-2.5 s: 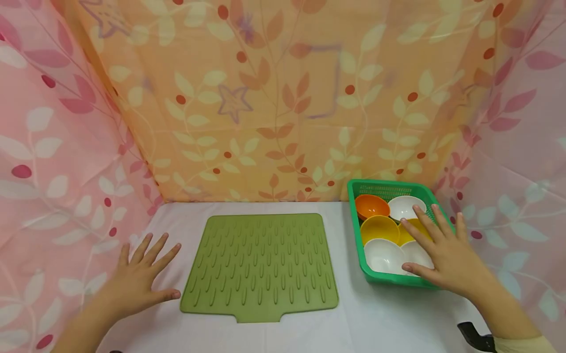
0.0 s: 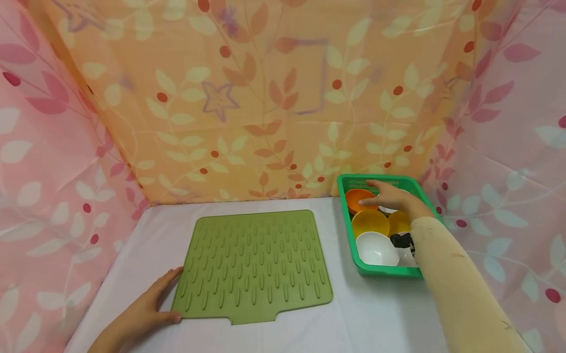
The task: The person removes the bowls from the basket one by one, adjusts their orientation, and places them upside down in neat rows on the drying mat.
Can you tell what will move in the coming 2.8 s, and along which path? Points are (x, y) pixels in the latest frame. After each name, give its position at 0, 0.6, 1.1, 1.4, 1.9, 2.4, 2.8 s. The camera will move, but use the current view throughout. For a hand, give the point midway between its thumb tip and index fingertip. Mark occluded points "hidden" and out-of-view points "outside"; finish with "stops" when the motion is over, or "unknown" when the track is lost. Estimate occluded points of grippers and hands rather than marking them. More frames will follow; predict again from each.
orange bowl: (361, 201) (361, 201) (359, 201) (359, 201) (359, 201) (364, 189) (363, 187)

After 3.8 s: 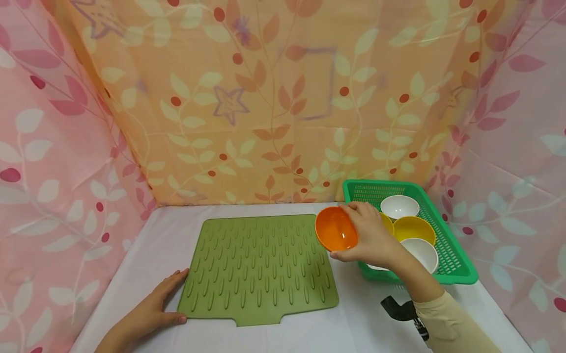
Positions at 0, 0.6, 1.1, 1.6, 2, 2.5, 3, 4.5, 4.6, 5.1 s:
orange bowl: (336, 229) (308, 258) (298, 272) (295, 277) (295, 270) (297, 268) (298, 267) (278, 261) stops
left hand: (184, 296) (184, 296) (184, 296) (184, 295) (194, 274) (251, 266) (272, 271) (266, 266) (264, 266) (268, 272)
right hand: (334, 231) (305, 261) (296, 274) (291, 279) (293, 274) (295, 271) (295, 271) (289, 264) stops

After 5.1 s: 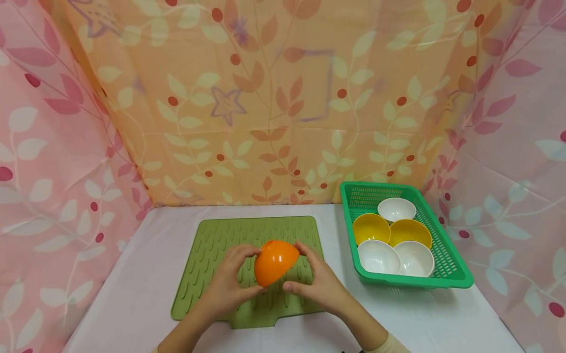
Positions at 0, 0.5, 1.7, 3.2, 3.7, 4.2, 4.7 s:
orange bowl: (276, 263) (281, 269) (274, 265) (231, 232) (221, 231) stops
left hand: (263, 274) (267, 278) (263, 270) (222, 234) (211, 234) (210, 237) (209, 228)
right hand: (288, 263) (286, 268) (284, 267) (239, 233) (227, 233) stops

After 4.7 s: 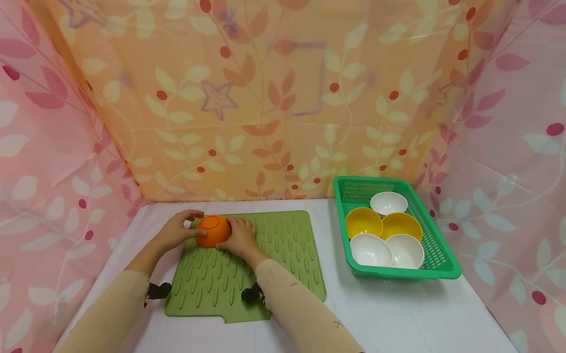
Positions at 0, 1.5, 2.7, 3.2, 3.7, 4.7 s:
yellow bowl: (363, 223) (363, 223) (363, 223) (363, 223) (361, 217) (357, 212)
right hand: (219, 232) (251, 228) (364, 217) (365, 215) (360, 216) (357, 213)

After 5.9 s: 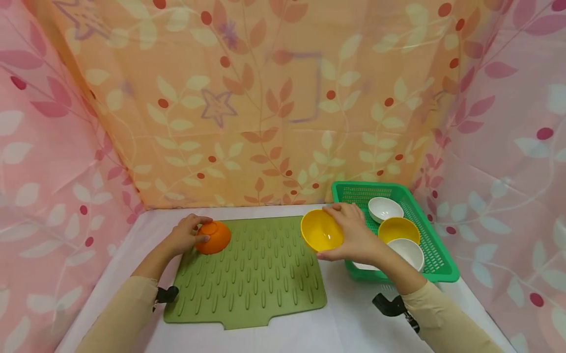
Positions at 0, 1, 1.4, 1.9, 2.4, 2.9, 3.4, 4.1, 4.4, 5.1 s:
yellow bowl: (322, 231) (280, 279) (279, 281) (282, 275) (280, 273) (268, 262) (276, 269) (273, 270) (269, 267) (264, 260)
left hand: (208, 231) (205, 229) (224, 235) (256, 269) (265, 277) (259, 273) (261, 279) (260, 273) (257, 272) (254, 263)
right hand: (319, 233) (278, 282) (276, 284) (279, 278) (276, 278) (280, 263) (279, 267) (279, 264) (279, 267) (271, 261)

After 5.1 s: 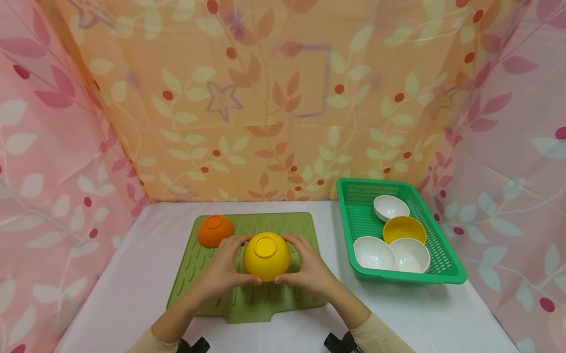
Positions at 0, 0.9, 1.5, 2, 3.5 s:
yellow bowl: (267, 257) (258, 226) stops
left hand: (257, 260) (250, 228) (248, 233) (257, 220) (259, 221)
right hand: (275, 258) (264, 226) (263, 230) (263, 230) (312, 187)

